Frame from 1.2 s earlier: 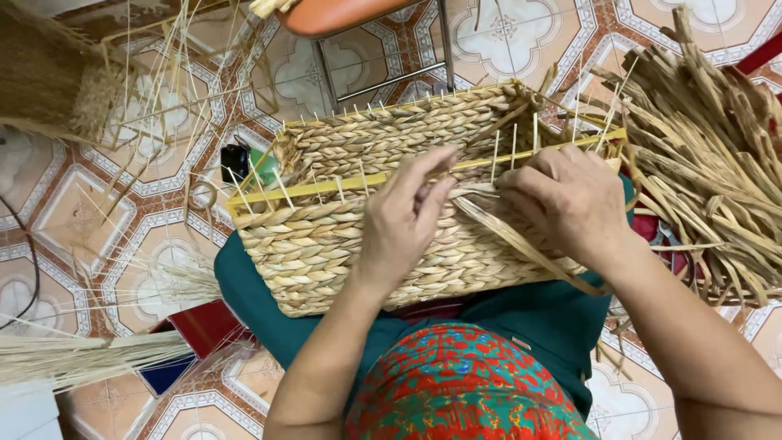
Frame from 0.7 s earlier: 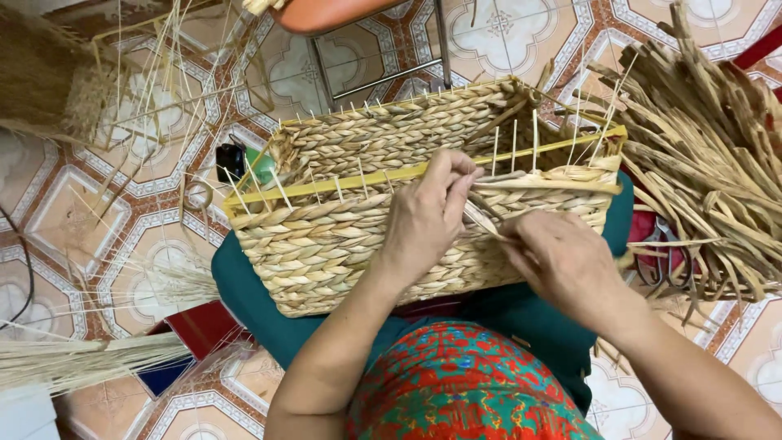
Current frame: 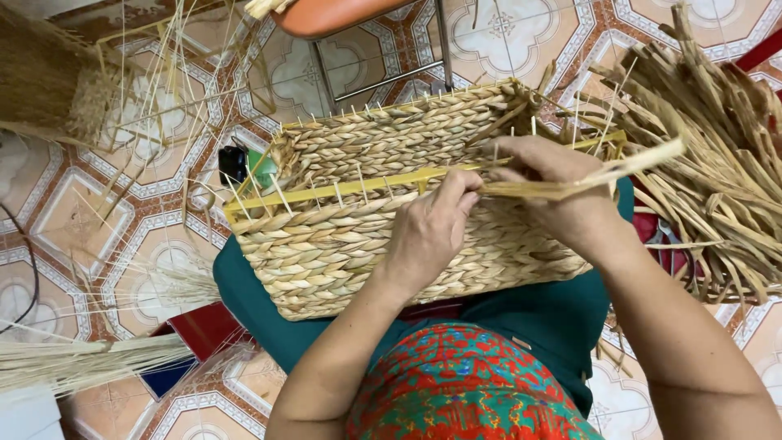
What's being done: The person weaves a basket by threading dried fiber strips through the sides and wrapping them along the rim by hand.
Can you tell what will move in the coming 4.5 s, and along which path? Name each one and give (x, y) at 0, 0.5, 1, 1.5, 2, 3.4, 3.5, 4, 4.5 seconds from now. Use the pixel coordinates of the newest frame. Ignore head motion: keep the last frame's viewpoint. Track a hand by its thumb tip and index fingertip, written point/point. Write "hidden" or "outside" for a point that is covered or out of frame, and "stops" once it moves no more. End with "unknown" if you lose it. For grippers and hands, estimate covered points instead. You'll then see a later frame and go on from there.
dried fiber weaving strand: (503, 175) (543, 178) (537, 181) (504, 188) (572, 177) (534, 212) (540, 214) (569, 210) (517, 255)
dried fiber weaving strand: (580, 182) (540, 229) (511, 218) hidden hidden (530, 184) (539, 185) (567, 179) (583, 173)
left hand: (472, 192)/(469, 181) (485, 186)/(489, 173) (461, 177)/(461, 160) (503, 203)/(507, 182) (492, 197)/(496, 181) (522, 187)/(518, 174) (509, 181)/(503, 170) (491, 183)/(485, 160) (516, 187)/(515, 173)
right hand: (503, 172)/(500, 146) (563, 186)/(572, 150) (547, 221)/(569, 194) (515, 208)/(519, 195) (529, 182)/(522, 144) (539, 193)/(546, 177) (560, 198)/(564, 180) (681, 181)/(686, 171) (539, 277)/(533, 251)

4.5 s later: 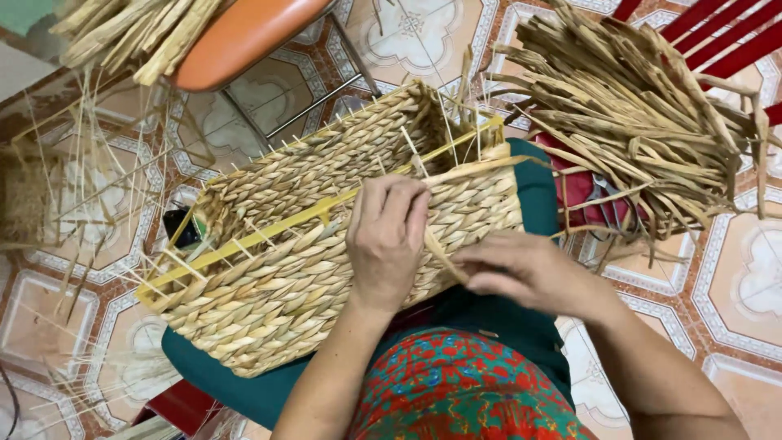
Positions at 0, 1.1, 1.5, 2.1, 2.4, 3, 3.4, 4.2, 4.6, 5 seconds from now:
woven rectangular basket: (342, 230) (336, 230) (336, 230) (328, 231) stops
dried fiber weaving strand: (446, 259) (493, 238) (449, 222) (448, 226) (458, 232) (440, 232) (439, 217) (443, 189) (478, 166) (471, 172)
dried fiber weaving strand: (483, 167) (465, 172) (465, 172) (454, 176) (440, 170) (531, 151) (512, 162) (450, 93) (499, 209) (486, 208)
short dried fiber strip: hidden (607, 124) (456, 225) (453, 228) (463, 233) (444, 233) (443, 218) hidden hidden hidden
left hand: (426, 194)/(419, 183) (463, 236)/(449, 199) (470, 248)/(460, 235) (416, 210)/(409, 196) (413, 197)/(406, 182) (409, 218)/(407, 207) (408, 190)/(408, 172) (414, 179)/(411, 170) (442, 189)/(444, 170) (409, 195)/(399, 185)
right hand: (479, 271)/(468, 247) (653, 137)/(653, 133) (500, 247)/(497, 226) (479, 212)/(481, 199) (449, 180)/(451, 165) (419, 200)/(423, 183) (468, 237)/(470, 217) (468, 170)/(462, 163) (508, 154)/(513, 133) (502, 174)/(522, 154)

